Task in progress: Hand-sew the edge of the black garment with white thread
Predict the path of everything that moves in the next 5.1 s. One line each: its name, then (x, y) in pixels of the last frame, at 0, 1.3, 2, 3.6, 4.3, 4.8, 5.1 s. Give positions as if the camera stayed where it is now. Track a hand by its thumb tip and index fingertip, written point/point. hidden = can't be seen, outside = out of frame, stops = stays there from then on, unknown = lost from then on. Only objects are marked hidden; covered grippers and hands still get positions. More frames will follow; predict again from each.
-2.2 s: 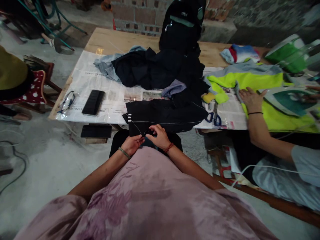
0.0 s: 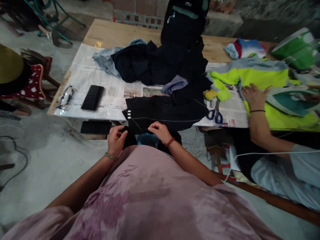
needle with white thread: (136, 125) (142, 130) (132, 123) (122, 133) stops
left hand: (128, 132)/(127, 128) (136, 129)/(136, 131) (117, 118)/(118, 121) (98, 136)/(100, 134) (102, 137)/(105, 137) (100, 136)/(102, 136) (99, 135)/(101, 133)
right hand: (149, 128)/(150, 129) (154, 127)/(156, 131) (156, 128)/(159, 132) (149, 131)/(150, 135) (149, 131)/(150, 135) (151, 130)/(152, 134) (150, 135)/(150, 140)

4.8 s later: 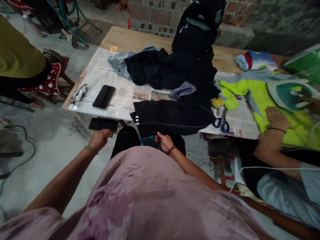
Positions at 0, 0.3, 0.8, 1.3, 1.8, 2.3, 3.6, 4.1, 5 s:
needle with white thread: (129, 133) (129, 132) (133, 130) (136, 133) (131, 130) (158, 129) (149, 132) (147, 132) (142, 133)
left hand: (106, 133)/(108, 133) (106, 132)/(108, 130) (122, 139)/(128, 133) (132, 136)/(137, 133) (125, 137)/(128, 128) (136, 131)/(135, 130) (144, 135)/(142, 133) stops
right hand: (156, 132)/(157, 136) (154, 137)/(154, 141) (143, 138)/(141, 129) (134, 137)/(134, 136) (132, 132)/(131, 132) (165, 128)/(163, 127) (152, 131)/(149, 133) (149, 131)/(147, 133) (144, 132)/(144, 136)

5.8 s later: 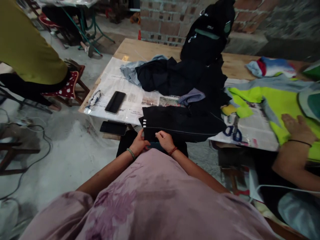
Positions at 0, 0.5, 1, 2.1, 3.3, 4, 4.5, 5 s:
left hand: (150, 143)/(146, 129) (145, 141)/(151, 135) (150, 136)/(151, 134) (149, 141)/(150, 133) (147, 132)/(147, 126) (152, 139)/(149, 137) stops

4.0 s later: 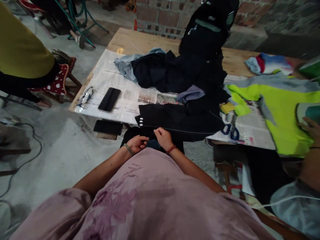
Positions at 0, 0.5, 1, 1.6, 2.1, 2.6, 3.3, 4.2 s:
right hand: (155, 130)/(156, 136) (153, 132)/(154, 137) (149, 136)/(150, 140) (151, 135)/(150, 138) (151, 137)/(150, 135) (151, 136)/(150, 137) (154, 139)/(151, 135) (152, 137)/(150, 133)

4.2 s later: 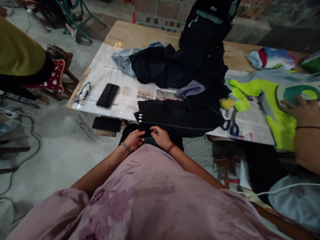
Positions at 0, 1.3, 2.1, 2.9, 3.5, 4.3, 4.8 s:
needle with white thread: (150, 133) (148, 135) (152, 129) (153, 120) stops
left hand: (146, 133)/(144, 131) (146, 133)/(141, 131) (149, 134)/(152, 129) (151, 124)/(149, 123) (147, 122)/(145, 123) (150, 124)/(149, 125) (152, 124)/(149, 123)
right hand: (151, 133)/(149, 129) (149, 134)/(148, 137) (151, 129)/(154, 131) (158, 130)/(156, 129) (156, 123)/(154, 125) (153, 124)/(150, 124) (152, 124)/(149, 125)

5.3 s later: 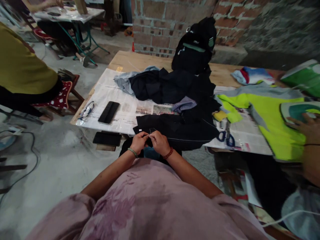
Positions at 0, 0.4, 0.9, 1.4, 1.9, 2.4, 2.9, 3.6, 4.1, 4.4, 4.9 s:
needle with white thread: (150, 134) (151, 134) (149, 135) (150, 136) (152, 135) (154, 134) (154, 131) (160, 126) (160, 138) (160, 147) (175, 147)
left hand: (149, 136)/(149, 137) (151, 137)/(149, 139) (148, 137)/(147, 138) (143, 137)/(142, 131) (149, 141)/(149, 140) (146, 139)/(146, 142) (145, 141)/(144, 135) (145, 141)/(144, 139) (142, 144)/(143, 141) (142, 145)/(142, 143) (140, 143)/(143, 140)
right hand: (151, 137)/(149, 139) (152, 136)/(149, 138) (151, 135)/(150, 137) (153, 134)/(153, 135) (156, 132)/(155, 134) (160, 128)/(161, 129) (157, 126)/(156, 125) (171, 115)/(167, 113) (173, 135)/(171, 135) (175, 153)/(175, 153) (187, 145)/(187, 145)

